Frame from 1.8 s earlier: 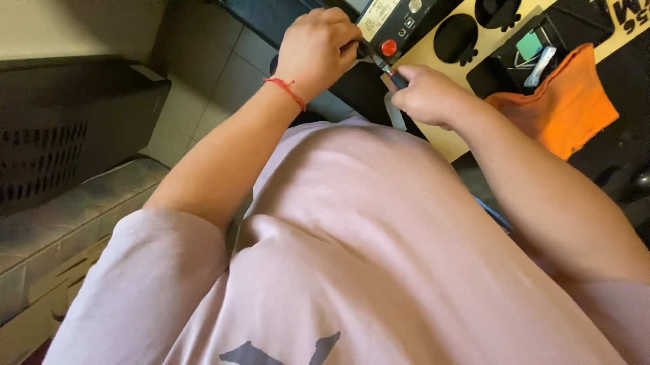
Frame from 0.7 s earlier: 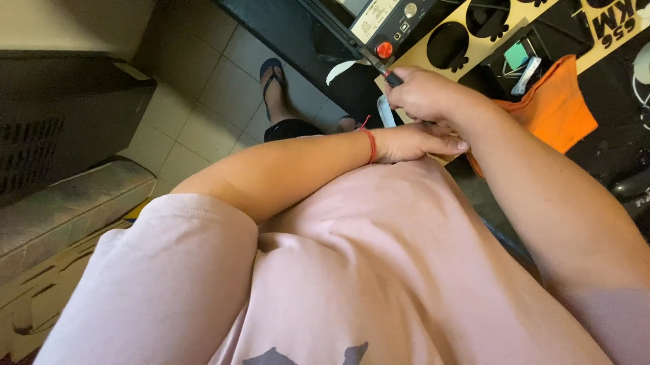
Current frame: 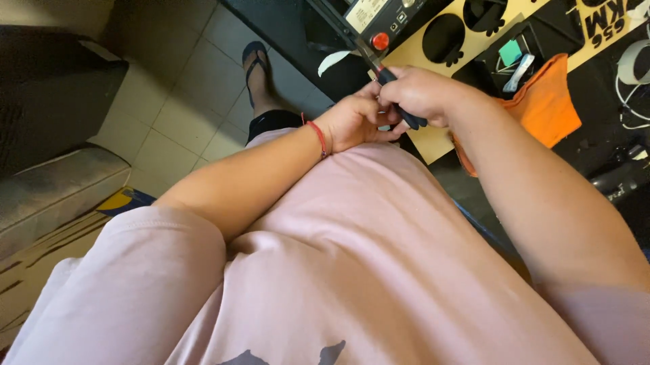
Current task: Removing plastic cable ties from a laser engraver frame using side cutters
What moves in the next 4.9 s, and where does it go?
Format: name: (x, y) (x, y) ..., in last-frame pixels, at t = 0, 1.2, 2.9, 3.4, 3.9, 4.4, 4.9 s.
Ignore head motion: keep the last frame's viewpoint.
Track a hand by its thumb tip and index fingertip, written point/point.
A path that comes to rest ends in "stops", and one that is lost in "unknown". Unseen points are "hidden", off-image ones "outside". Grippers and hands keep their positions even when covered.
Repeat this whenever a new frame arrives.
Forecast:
silver hex key: hidden (380, 156) outside hidden hidden hidden (329, 5)
left hand: (378, 124)/(389, 94) (382, 160)/(384, 158) outside outside unknown
right hand: (383, 104)/(372, 101) (378, 99)/(377, 94) (388, 97)/(389, 93) (392, 97)/(389, 96) (391, 93)/(384, 89) (388, 99)/(382, 96) (387, 98)/(379, 94)

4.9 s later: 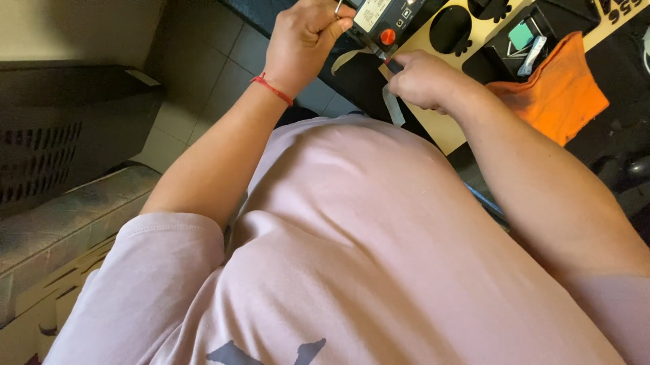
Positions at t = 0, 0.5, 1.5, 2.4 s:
silver hex key: (338, 7) (357, 29) (360, 46) hidden
left hand: (348, 20)/(352, 18) (361, 28)/(362, 25) (376, 52)/(373, 29) (323, 36)/(355, 38)

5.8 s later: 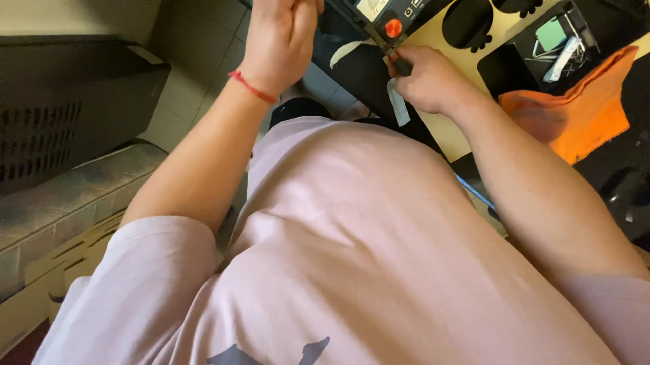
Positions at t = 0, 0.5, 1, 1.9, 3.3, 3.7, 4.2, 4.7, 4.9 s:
silver hex key: hidden (323, 86) (317, 103) (337, 6) hidden hidden hidden hidden hidden

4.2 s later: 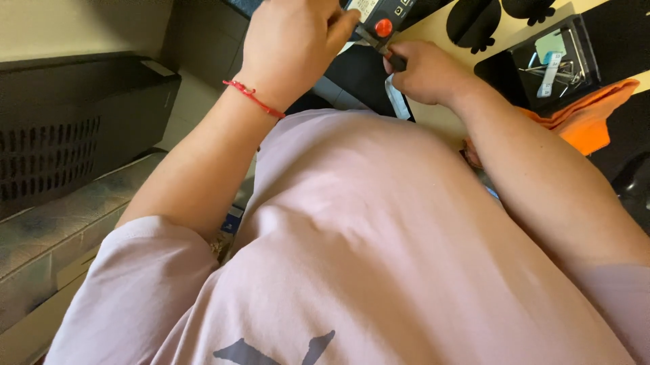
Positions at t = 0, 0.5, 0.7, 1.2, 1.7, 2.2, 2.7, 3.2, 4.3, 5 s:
silver hex key: hidden hidden hidden hidden hidden hidden (338, 12) hidden (365, 21) (373, 31)
left hand: (350, 18)/(318, 37) (301, 40)/(318, 37) (340, 25)/(330, 28) (338, 7)/(304, 23) (319, 5)/(320, 21) (336, 33)/(331, 36) (350, 8)/(311, 36) (316, 31)/(314, 44) (363, 15)/(350, 38) outside/(357, 63)

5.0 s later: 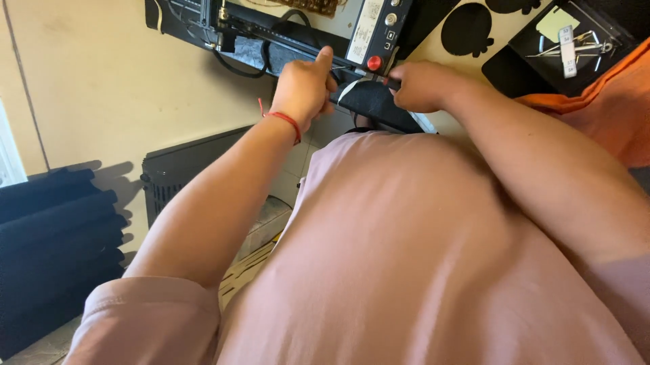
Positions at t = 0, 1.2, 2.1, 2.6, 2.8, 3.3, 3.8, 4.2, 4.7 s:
pliers with black and red handles: (391, 83) (389, 83) (384, 87) (384, 87) (388, 89) (384, 89) (429, 165) (444, 170) (444, 193)
left hand: (325, 49)/(336, 93) (324, 60)/(319, 65) (329, 65)/(330, 66) (341, 58)/(342, 64) (346, 62)/(342, 66) (332, 54)/(327, 58) (278, 58)/(285, 66) (323, 95)/(342, 72) (353, 90)/(335, 79)
right hand: (398, 93)/(394, 96) (396, 95)/(394, 96) (394, 102)/(389, 99) (397, 101)/(388, 100) (405, 105)/(395, 97) (399, 108)/(389, 93) (425, 182)/(418, 166) (444, 188)/(438, 177) (444, 210)/(431, 200)

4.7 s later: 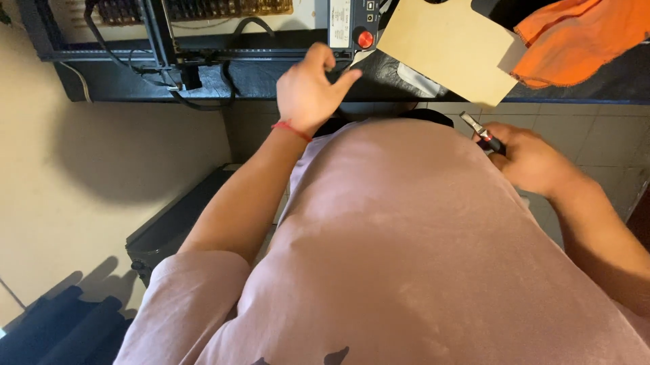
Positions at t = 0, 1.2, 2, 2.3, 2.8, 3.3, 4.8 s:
pliers with black and red handles: (489, 139) (486, 135) (476, 137) (478, 136) (479, 138) (481, 127) (536, 154)
silver hex key: hidden hidden hidden (311, 70) (316, 86) (320, 102) hidden
left hand: (355, 73)/(329, 69) (331, 86)/(340, 60) (331, 80)/(345, 57) (319, 67)/(319, 58) (323, 55)/(321, 63) (311, 102)/(321, 98) (337, 53)/(341, 80)
right hand: (497, 155)/(476, 152) (488, 149)/(474, 145) (477, 150)/(469, 152) (480, 151)/(475, 151) (479, 150)/(471, 150) (482, 139)/(468, 136) (553, 169)/(542, 162)

